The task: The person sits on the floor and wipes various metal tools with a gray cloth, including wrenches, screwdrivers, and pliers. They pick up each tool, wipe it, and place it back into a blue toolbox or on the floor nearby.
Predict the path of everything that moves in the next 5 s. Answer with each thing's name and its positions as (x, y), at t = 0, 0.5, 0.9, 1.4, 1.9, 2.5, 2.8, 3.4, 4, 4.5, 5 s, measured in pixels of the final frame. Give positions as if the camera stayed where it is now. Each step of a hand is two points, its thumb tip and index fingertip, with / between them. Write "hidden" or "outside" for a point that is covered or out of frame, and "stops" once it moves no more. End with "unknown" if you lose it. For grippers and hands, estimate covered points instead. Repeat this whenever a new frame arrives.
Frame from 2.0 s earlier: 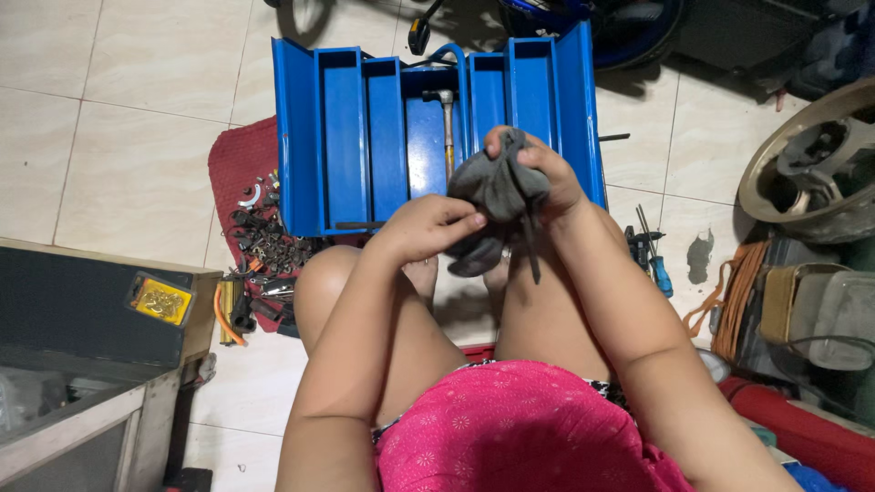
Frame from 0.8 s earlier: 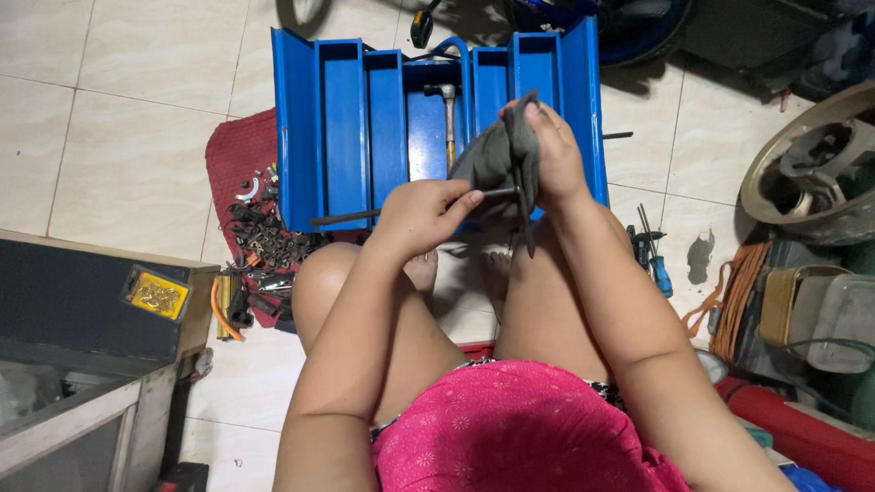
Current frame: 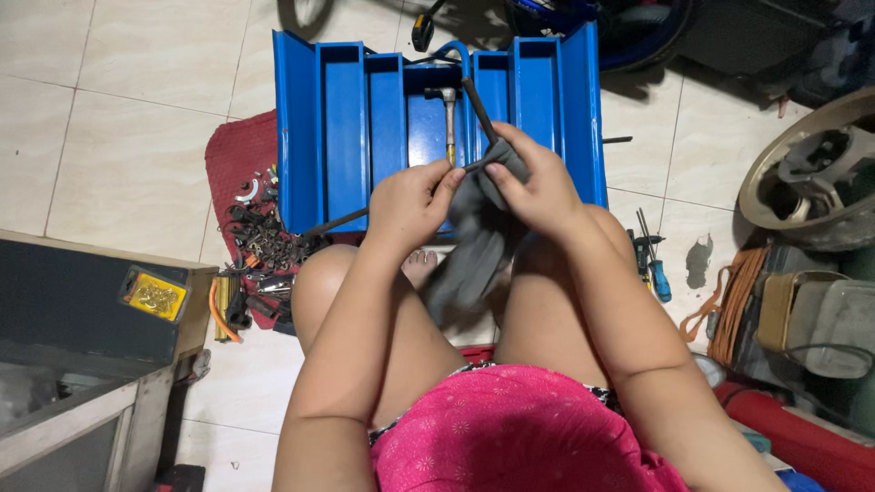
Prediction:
gray cloth: (476, 232) (492, 219) (468, 173) (521, 162) (464, 179) (453, 254) (458, 247) (489, 208) (506, 162) (499, 158) (543, 167)
small T-handle wrench: (407, 195) (431, 192) (460, 163) (516, 158) (486, 130) (401, 144) (421, 129) (431, 164) (433, 162) (433, 160) (422, 164)
left hand: (462, 171)/(446, 188) (469, 172)/(450, 191) (464, 155)/(466, 152) (484, 195)/(475, 202) (438, 147)/(438, 153) (373, 116)/(390, 104) (428, 134)/(437, 128) (437, 151)/(438, 151) (435, 161)/(432, 165) (441, 162)/(425, 147) (525, 120)/(532, 122)
right hand: (489, 166)/(492, 119) (532, 154)/(502, 133) (481, 160)/(486, 115) (566, 104)/(564, 72) (474, 158)/(470, 140) (446, 215)/(446, 212) (453, 205)/(458, 207) (487, 169)/(493, 172) (510, 145)/(512, 140) (502, 157)/(499, 143) (559, 147)/(552, 124)

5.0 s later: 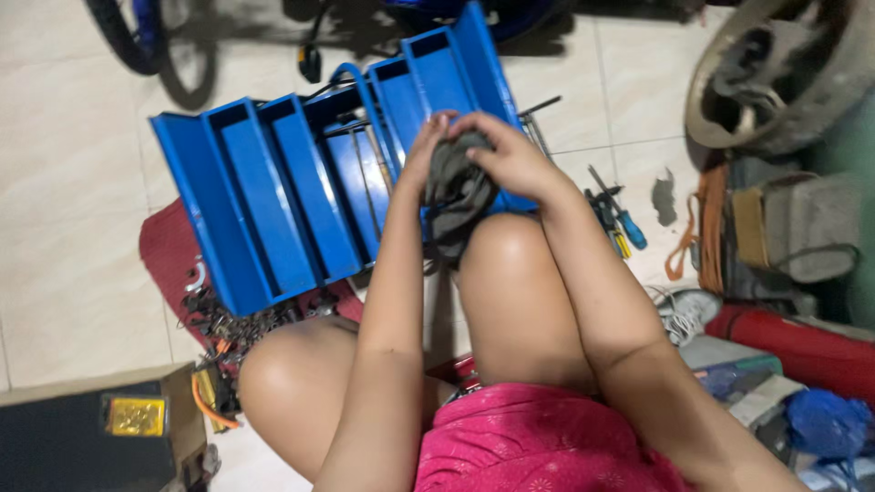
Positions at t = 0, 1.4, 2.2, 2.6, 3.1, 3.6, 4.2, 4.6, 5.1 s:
gray cloth: (457, 189) (533, 218) (533, 218) (533, 218) (533, 218) (470, 217) (388, 230) (376, 223) (401, 279)
large T-handle wrench: (537, 141) (547, 159) (567, 155) (525, 135) (301, 187) (314, 208) (298, 207) stops
left hand: (437, 123)/(445, 120) (498, 171)/(498, 164) (501, 168)/(503, 161) (516, 160)/(512, 145) (305, 176)/(315, 173) (326, 204)/(336, 206) (298, 199)/(322, 216) (296, 200)/(320, 216) (279, 195)/(308, 209)
right hand: (470, 157)/(453, 136) (552, 184)/(567, 176) (568, 175)/(572, 171) (550, 185)/(549, 172) (417, 191)/(439, 169) (450, 239)/(445, 220) (350, 254)/(334, 234) (357, 292)/(333, 262) (385, 299)/(365, 281)

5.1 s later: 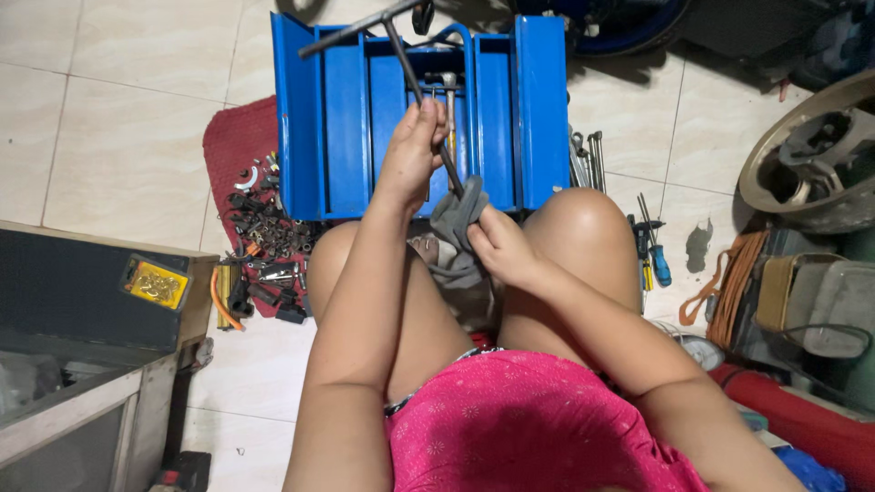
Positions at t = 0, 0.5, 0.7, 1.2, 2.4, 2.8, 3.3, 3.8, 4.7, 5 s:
gray cloth: (461, 235) (470, 207) (475, 199) (499, 188) (501, 153) (530, 139) (526, 141) (514, 161) (519, 156) (546, 133)
large T-handle wrench: (428, 116) (474, 119) (480, 123) (462, 132) (507, 169) (511, 179) (511, 169) (510, 164) (510, 161) (518, 178)
left hand: (426, 98)/(443, 120) (479, 144)/(487, 145) (483, 150)/(494, 152) (470, 157)/(477, 158) (494, 187)/(497, 203) (499, 191)/(501, 208) (500, 184)/(506, 202) (499, 185)/(496, 185) (503, 176)/(505, 190) (508, 185)/(511, 205)
right hand: (470, 227)/(458, 206) (487, 193)/(473, 167) (489, 175)/(474, 149) (519, 170)/(505, 171) (541, 137)/(522, 140) (562, 118)/(548, 120) (555, 116)/(536, 119) (504, 169)/(505, 170) (515, 152)/(514, 159) (595, 92)/(574, 104)

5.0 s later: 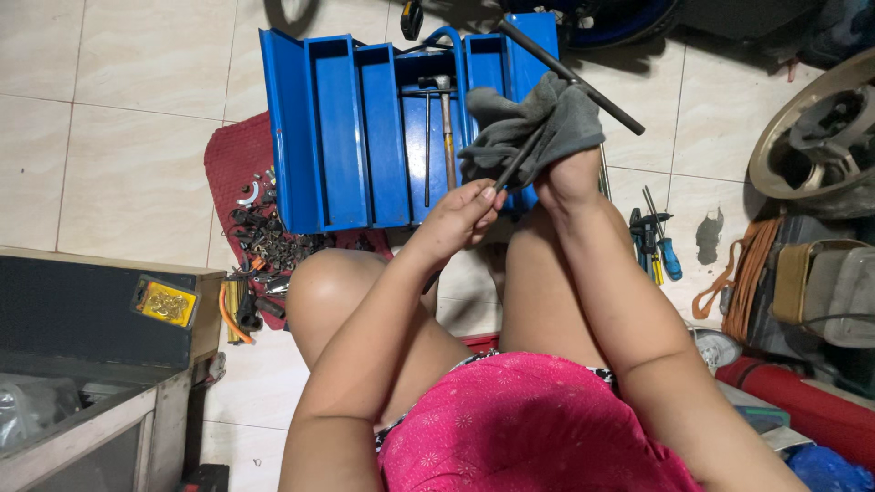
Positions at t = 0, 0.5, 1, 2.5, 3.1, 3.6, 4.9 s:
gray cloth: (533, 133) (510, 173) (524, 166) (499, 146) (500, 177) (505, 167) (510, 172)
large T-handle wrench: (502, 180) (477, 169) (417, 162) (409, 200) (416, 202) (427, 216) (415, 154)
left hand: (491, 188)/(496, 208) (465, 180)/(472, 196) (418, 169)/(417, 173) (465, 187)/(454, 191) (475, 186)/(464, 190) (485, 203)/(472, 207) (446, 130)/(442, 147)
right hand: (571, 91)/(551, 103) (534, 132)/(507, 138) (519, 160)/(515, 145) (498, 164)/(494, 147) (509, 140)/(491, 141) (506, 131)/(493, 133) (515, 133)/(513, 131)

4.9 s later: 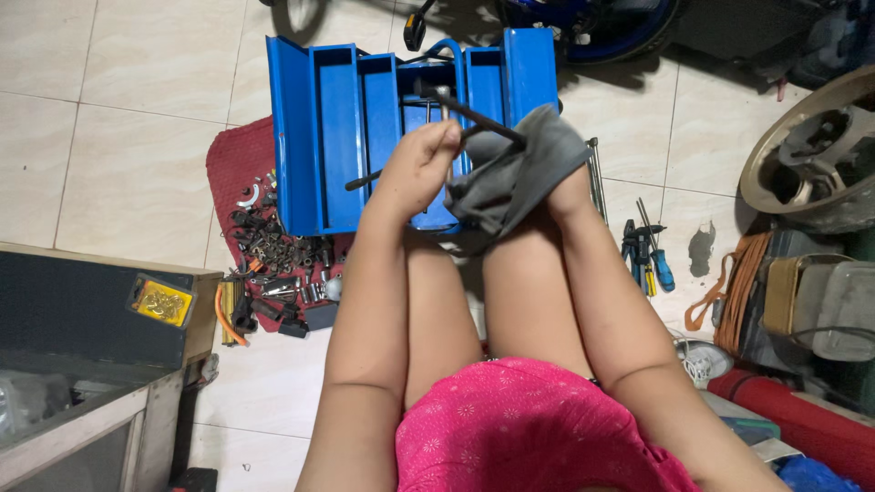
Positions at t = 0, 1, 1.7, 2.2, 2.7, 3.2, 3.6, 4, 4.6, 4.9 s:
gray cloth: (517, 175) (500, 177) (505, 191) (491, 136) (465, 163) (490, 180) (484, 187) (490, 185) (476, 134) (509, 118)
large T-handle wrench: (427, 153) (423, 167) (428, 162) (433, 134) (410, 125) (381, 144) (388, 113) (457, 116) (469, 121) (480, 148)
left hand: (459, 130)/(453, 147) (469, 142)/(462, 153) (454, 141)/(456, 155) (419, 119)/(438, 122) (380, 112)/(404, 117) (311, 127)/(329, 129) (385, 117)/(398, 98) (464, 136)/(477, 137) (453, 136)/(455, 119) (469, 163)/(466, 158)
right hand: (523, 136)/(521, 135) (491, 152)/(479, 141) (503, 155)/(479, 152) (443, 155)/(439, 142) (432, 160)/(425, 147) (469, 177)/(460, 168) (454, 189)/(454, 176) (468, 168)/(459, 155) (471, 136)/(472, 126) (529, 87)/(527, 70)

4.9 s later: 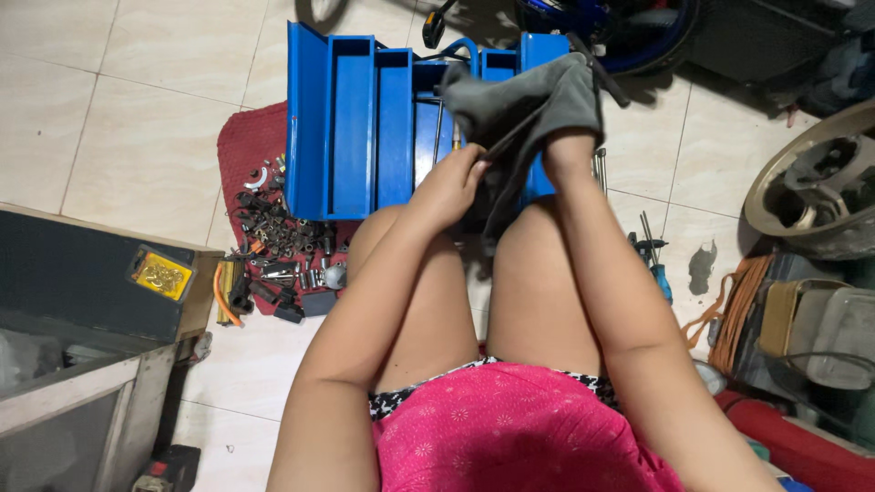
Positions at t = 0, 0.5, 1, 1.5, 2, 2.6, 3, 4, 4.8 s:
gray cloth: (526, 120) (507, 157) (525, 130) (506, 126) (507, 143) (590, 115) (545, 126) (507, 123) (533, 153)
large T-handle wrench: (495, 148) (441, 123) (483, 150) (497, 156) (488, 152) (480, 151) (447, 155) (446, 163) (420, 136)
left hand: (483, 161)/(480, 156) (441, 133)/(441, 127) (480, 157)/(483, 156) (491, 169)/(497, 175) (481, 167)/(495, 166) (469, 164)/(471, 153) (429, 172)/(432, 161) (431, 173)/(431, 163) (398, 165)/(404, 172)
right hand: (549, 90)/(549, 73) (534, 122)/(533, 102) (565, 86)/(582, 75) (519, 119)/(537, 111) (495, 155)/(497, 136) (648, 102)/(654, 74) (590, 112)/(581, 94) (540, 93)/(537, 64) (566, 100)/(553, 93)

